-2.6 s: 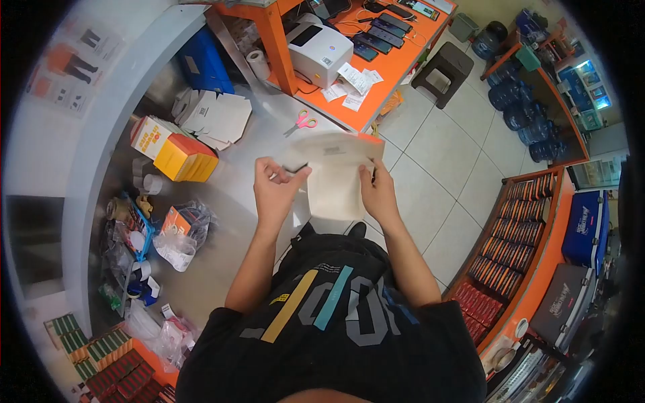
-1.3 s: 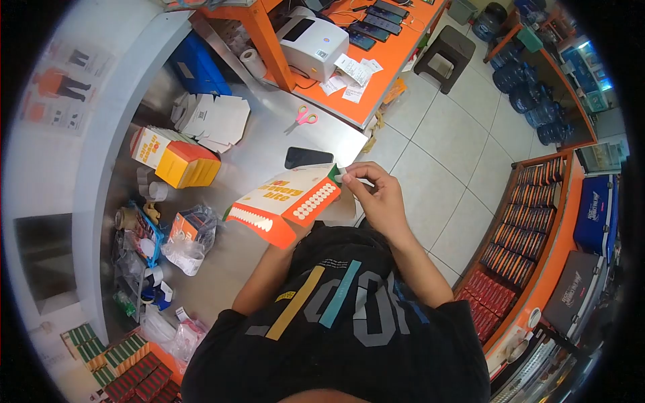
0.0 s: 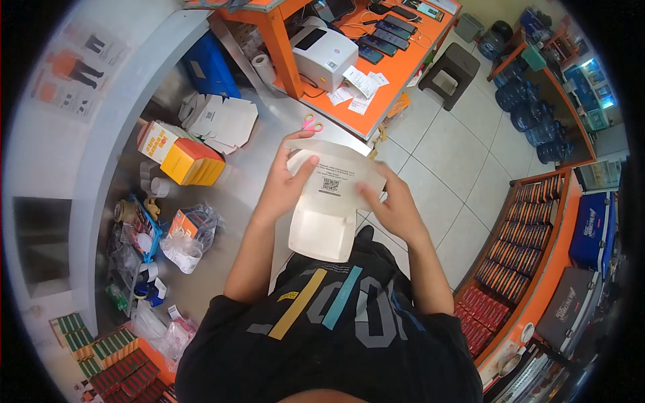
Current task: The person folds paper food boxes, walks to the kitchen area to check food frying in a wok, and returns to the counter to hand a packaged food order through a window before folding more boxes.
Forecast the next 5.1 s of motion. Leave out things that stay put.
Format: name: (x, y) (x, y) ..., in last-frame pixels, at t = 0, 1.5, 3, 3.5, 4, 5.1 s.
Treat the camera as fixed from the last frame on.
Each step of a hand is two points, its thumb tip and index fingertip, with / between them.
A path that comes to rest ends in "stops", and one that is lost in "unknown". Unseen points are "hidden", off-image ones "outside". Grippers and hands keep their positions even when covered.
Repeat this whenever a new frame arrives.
printed paper food box: (329, 199) (315, 189) (358, 188) (407, 226) (408, 173) (443, 52)
left hand: (320, 158)/(305, 133) (329, 180)/(327, 164) (321, 156)/(309, 157) (409, 184)/(413, 176) (391, 152)/(390, 141) (436, 49)/(428, 43)
right hand: (360, 187)/(362, 173) (344, 176)/(344, 170) (389, 167)/(396, 172) (428, 192)/(421, 189) (400, 160)/(404, 157) (438, 60)/(433, 56)

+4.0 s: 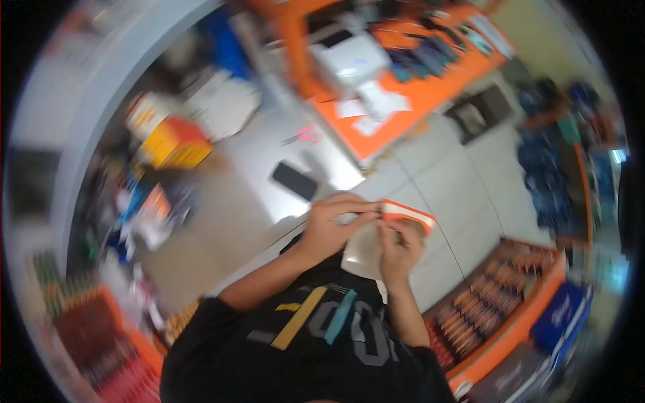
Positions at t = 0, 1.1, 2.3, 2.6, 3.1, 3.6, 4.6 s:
printed paper food box: (381, 240) (482, 80) (495, 189) (421, 324) (266, 289) (165, 220) (159, 142)
left hand: (371, 213)/(374, 202) (473, 93)/(467, 82) (446, 178)/(424, 158) (370, 276)/(372, 269) (259, 277)/(240, 270) (192, 213)/(185, 190) (179, 114)/(186, 104)
right hand: (380, 220)/(385, 218) (471, 104)/(466, 98) (463, 159)/(451, 150) (391, 257)/(389, 261) (281, 252)/(281, 250) (204, 208)/(194, 164) (162, 123)/(180, 103)

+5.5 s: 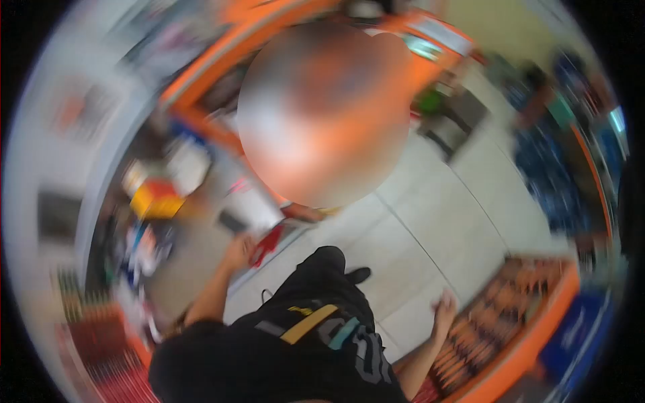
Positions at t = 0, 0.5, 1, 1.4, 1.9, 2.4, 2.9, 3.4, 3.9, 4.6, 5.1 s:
left hand: (252, 243)/(251, 243) (423, 191)/(416, 186) (559, 188)/(554, 189) (578, 199)/(574, 196) (602, 297)/(600, 297) (594, 293)/(592, 291) unknown
right hand: (443, 294)/(442, 290) (503, 279)/(499, 288) (580, 259)/(574, 261) (578, 271)/(575, 276) (568, 295)/(565, 293) (565, 364)/(563, 363) (554, 386)/(552, 386) outside unknown

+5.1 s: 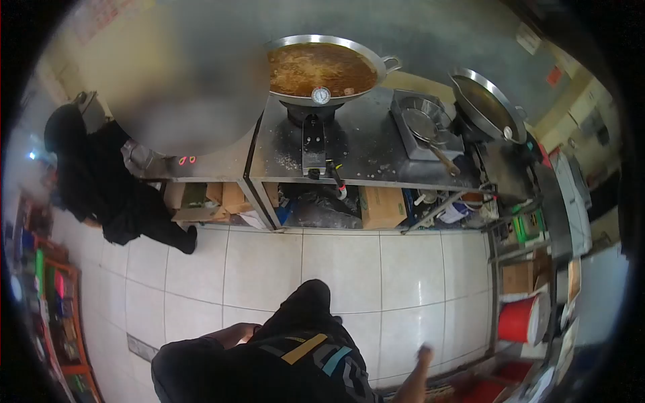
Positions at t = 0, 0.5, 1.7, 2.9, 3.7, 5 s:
metal mesh strainer with wire handle: (421, 125) (422, 127) (359, 66) (326, 53) (329, 32) (426, 121)
left hand: (267, 333)/(272, 336) (318, 318)/(321, 320) (316, 167)/(316, 164) (338, 117)/(334, 96) (341, 118)/(336, 95) (304, 266)/(304, 269)
right hand: (423, 343)/(422, 343) (445, 157)/(438, 165) (377, 67)/(382, 73) (366, 61)/(363, 62) (402, 53)/(396, 47) (434, 146)/(436, 149)

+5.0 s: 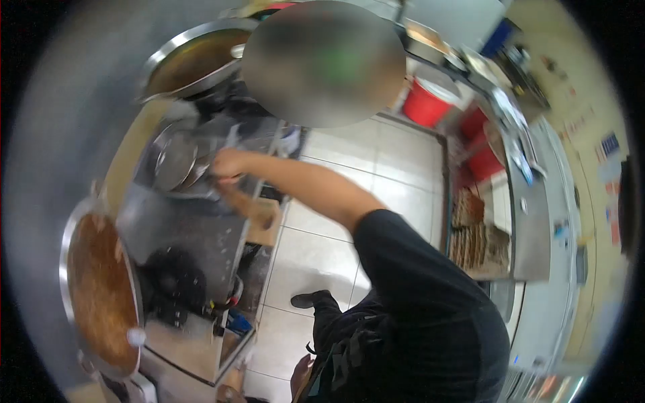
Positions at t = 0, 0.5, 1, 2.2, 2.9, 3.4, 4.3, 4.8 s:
metal mesh strainer with wire handle: (179, 163) (179, 167) (179, 167) (179, 167) (180, 165) (155, 135) (64, 217) (98, 234)
dial probe thermometer: (136, 337) (136, 337) (136, 337) (136, 337) (136, 337) (136, 337) (135, 335) (136, 364)
left hand: (310, 357)/(312, 351) (327, 315)/(320, 315) (370, 305)/(361, 299) (216, 335)/(222, 322) (190, 348)/(193, 347) (218, 337)/(222, 326) (140, 337)/(118, 341) (144, 374)/(114, 371)
right hand: (212, 177)/(216, 173) (399, 242)/(395, 247) (463, 319)/(462, 324) (325, 232)/(322, 233) (227, 170)/(228, 178) (253, 166)/(254, 171) (103, 176)/(102, 173) (101, 209)/(108, 208)

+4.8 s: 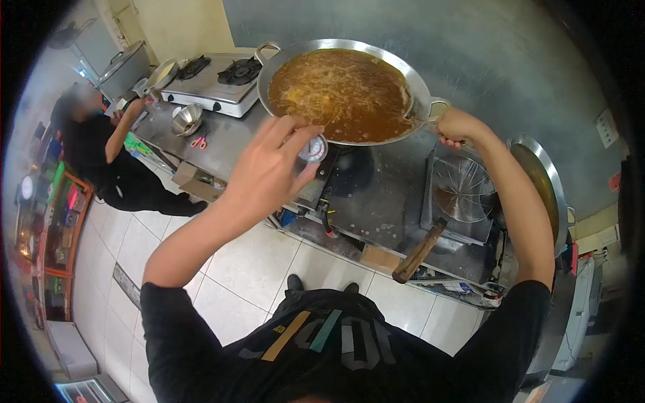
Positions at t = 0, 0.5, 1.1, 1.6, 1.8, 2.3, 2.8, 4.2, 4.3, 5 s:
metal mesh strainer with wire handle: (405, 106) (343, 100) (369, 73) (361, 67) (364, 74) (399, 112) (337, 108) (374, 79) (372, 80) (390, 81)
dial probe thermometer: (313, 148) (257, 154) (219, 161) (220, 157) (226, 154) (232, 160) (238, 173) (238, 177) (241, 174) (244, 184)
left hand: (310, 162)/(319, 128) (256, 172)/(260, 130) (225, 174)/(213, 137) (226, 169)/(215, 134) (232, 169)/(221, 131) (237, 175)/(226, 138) (239, 186)/(231, 152) (242, 188)/(231, 155) (246, 186)/(235, 154) (248, 196)/(236, 166)
right hand: (441, 126)/(442, 134) (378, 111)/(379, 117) (416, 105)/(414, 111) (446, 115)/(438, 105) (462, 123)/(452, 112) (443, 129)/(446, 139) (368, 116)/(371, 123) (457, 103)/(449, 96) (465, 113)/(453, 102) (478, 128)/(474, 115)

